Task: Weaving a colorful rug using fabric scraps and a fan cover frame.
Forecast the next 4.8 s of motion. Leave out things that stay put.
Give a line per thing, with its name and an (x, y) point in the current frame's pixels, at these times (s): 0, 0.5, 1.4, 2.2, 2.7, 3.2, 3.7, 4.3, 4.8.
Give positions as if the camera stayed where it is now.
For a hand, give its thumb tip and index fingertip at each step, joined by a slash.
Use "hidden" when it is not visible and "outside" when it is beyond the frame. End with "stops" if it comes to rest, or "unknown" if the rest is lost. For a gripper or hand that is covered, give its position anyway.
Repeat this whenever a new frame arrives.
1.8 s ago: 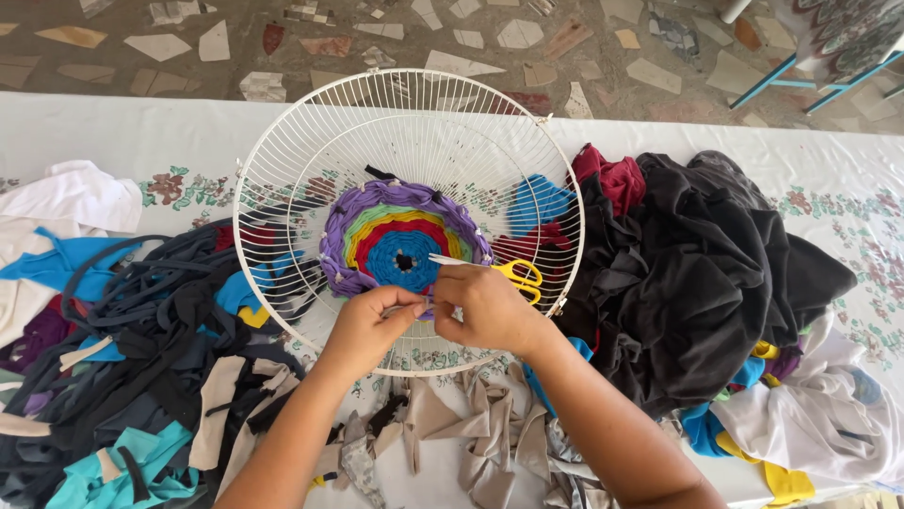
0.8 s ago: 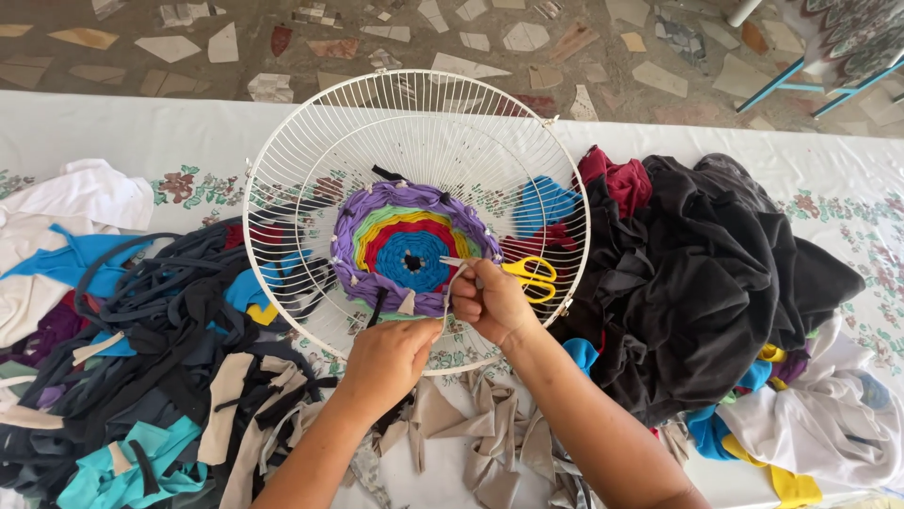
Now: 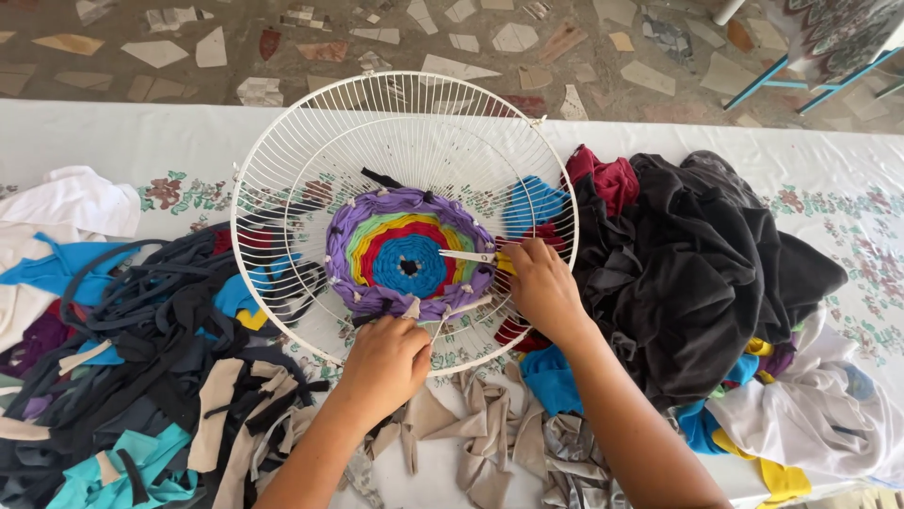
yellow-handled scissors: (496, 260) (491, 263) (451, 298) (448, 299) (448, 305) (472, 326) (473, 301) (449, 280) (435, 278)
left hand: (428, 352)/(423, 348) (409, 327)/(390, 320) (410, 293)/(405, 285) (415, 282)/(408, 276) (410, 279)/(408, 274) (394, 302)/(406, 303) (383, 287)/(382, 283) (385, 271)/(384, 274) (394, 267)/(393, 269)
right hand: (509, 277)/(503, 251) (517, 277)/(501, 250) (480, 315)/(453, 279) (474, 328)/(446, 291) (473, 331)/(455, 298) (499, 352)/(483, 320) (498, 332)/(485, 297) (485, 305)/(468, 277) (467, 297)/(447, 280)

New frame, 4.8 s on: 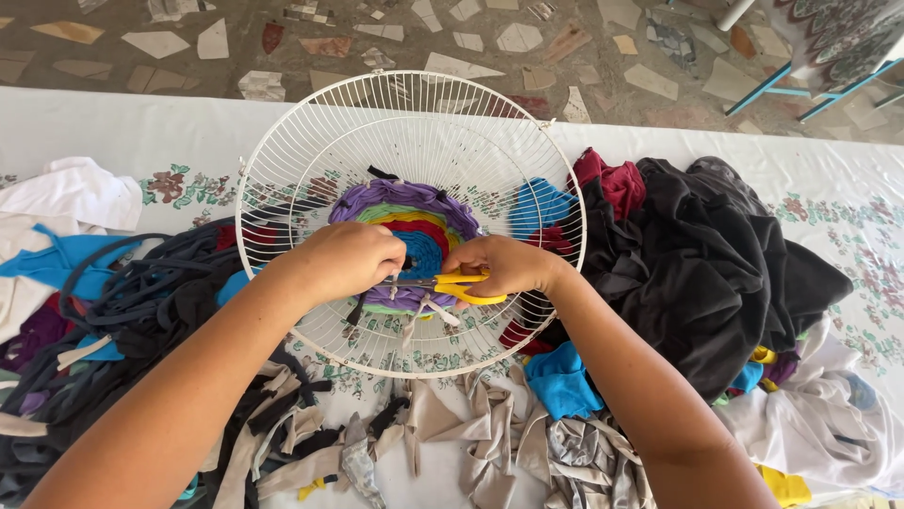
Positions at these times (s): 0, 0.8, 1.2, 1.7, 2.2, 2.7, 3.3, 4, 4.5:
yellow-handled scissors: (439, 284) (438, 284) (432, 290) (432, 286) (474, 322) (469, 335) (462, 259) (434, 268) (476, 309)
left hand: (393, 269)/(392, 271) (402, 267)/(392, 269) (395, 273)/(387, 272) (385, 251)/(382, 251) (409, 323)/(387, 319) (391, 336)/(387, 334) (419, 339)/(412, 336) (419, 344)/(416, 340) (406, 330)/(402, 324)
right hand: (467, 300)/(447, 282) (461, 294)/(444, 283) (459, 307)/(440, 295) (447, 315)/(437, 294) (485, 347)/(472, 329) (484, 363)/(473, 341) (464, 302)/(453, 299) (440, 311)/(438, 307) (491, 333)/(486, 297)

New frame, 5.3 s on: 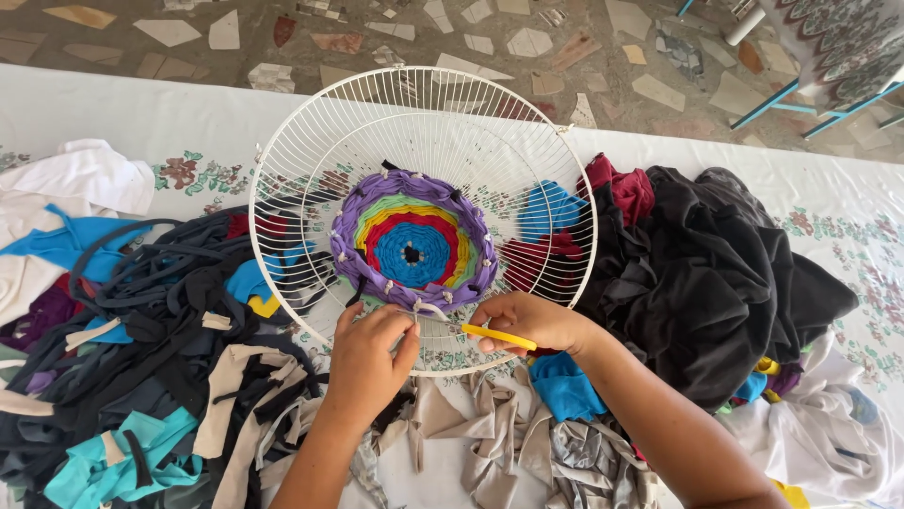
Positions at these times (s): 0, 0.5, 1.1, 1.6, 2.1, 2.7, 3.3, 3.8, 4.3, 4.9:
yellow-handled scissors: (469, 329) (458, 323) (447, 327) (489, 300) (495, 301) (473, 296) (470, 296) (470, 297) (476, 314) (517, 251)
left hand: (416, 330)/(409, 329) (417, 329)/(408, 328) (413, 331)/(404, 332) (370, 308)/(358, 275) (421, 288)/(423, 278) (425, 270)/(432, 268) (439, 265)/(443, 269) (440, 263)/(443, 267) (438, 241)/(442, 245) (376, 283)/(384, 275)
right hand: (481, 351)/(472, 342) (465, 345)/(458, 333) (455, 347)/(449, 336) (507, 325)/(495, 294) (511, 332)/(502, 293) (496, 322)/(482, 290) (493, 313)/(474, 291) (490, 311)/(473, 297) (505, 333)/(485, 313) (420, 320)/(414, 295)

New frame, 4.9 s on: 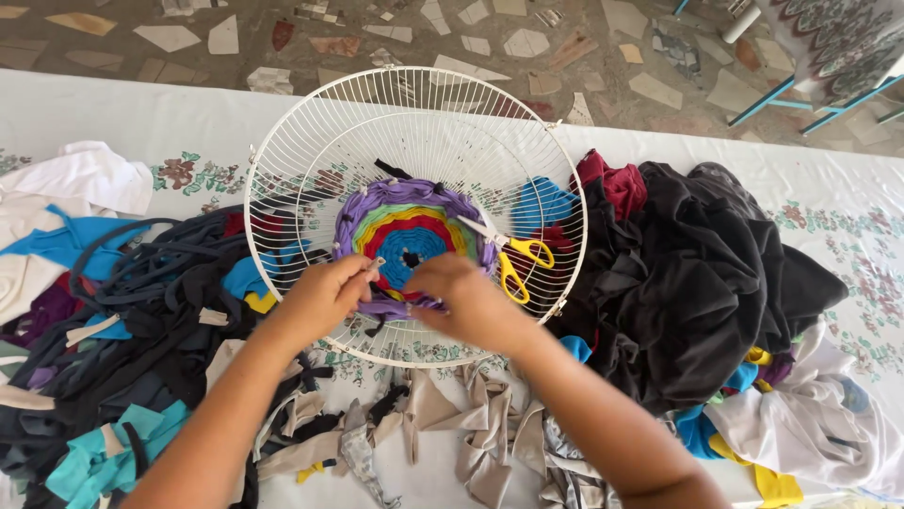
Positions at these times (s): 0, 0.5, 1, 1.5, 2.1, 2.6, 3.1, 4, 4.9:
yellow-handled scissors: (501, 246) (501, 246) (501, 246) (501, 246) (501, 246) (515, 242) (461, 302) (428, 310) (492, 249)
left hand: (371, 283)/(379, 275) (347, 293)/(349, 270) (400, 301)/(402, 287) (389, 336)/(379, 332) (381, 331)/(386, 308) (383, 313)/(371, 312) (385, 302)/(377, 299) (394, 291)/(391, 289) (327, 369)/(333, 354)
right hand: (414, 317)/(408, 294) (423, 312)/(415, 300) (412, 298)/(409, 282) (434, 273)/(419, 271) (539, 241)/(534, 230) (529, 264)/(540, 257) (496, 326)/(500, 291) (462, 330)/(470, 293) (509, 275)/(507, 263)

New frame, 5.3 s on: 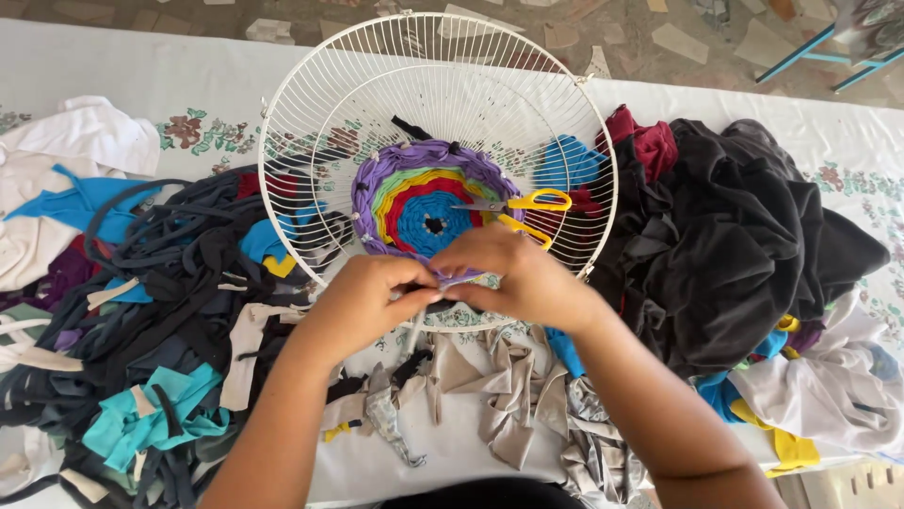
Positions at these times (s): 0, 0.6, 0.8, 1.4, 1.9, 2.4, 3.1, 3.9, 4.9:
left hand: (434, 297)/(431, 290) (389, 337)/(386, 333) (388, 323)/(389, 310) (410, 285)/(411, 271) (417, 277)/(417, 268) (404, 272)/(408, 262) (410, 286)/(410, 260) (405, 268)/(409, 259) (408, 300)/(407, 281)
right hand: (453, 295)/(441, 260) (447, 294)/(441, 285) (465, 236)/(473, 230) (467, 270)/(446, 260) (468, 277)/(462, 271) (433, 265)/(428, 254) (438, 260)/(428, 253) (426, 282)/(425, 266) (430, 263)/(418, 248)

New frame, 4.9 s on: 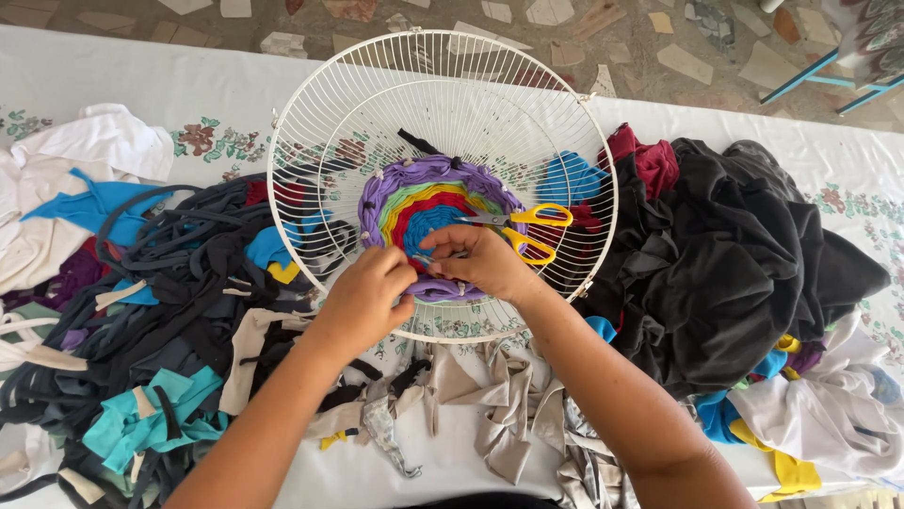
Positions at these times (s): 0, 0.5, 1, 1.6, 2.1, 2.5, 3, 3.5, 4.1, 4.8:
left hand: (411, 306)/(411, 287) (405, 289)/(403, 274) (405, 284)/(397, 275) (408, 303)/(399, 299) (407, 310)/(403, 301) (418, 312)/(418, 300) (443, 309)/(443, 298) (457, 270)/(463, 264) (462, 289)/(461, 279) (448, 277)/(449, 269)
right hand: (434, 270)/(422, 255) (427, 286)/(419, 279) (424, 288)/(420, 274) (438, 292)/(423, 282) (446, 280)/(431, 275) (434, 274)/(432, 282) (458, 301)/(452, 291) (468, 287)/(467, 277) (472, 276)/(474, 274) (468, 280)/(469, 269)

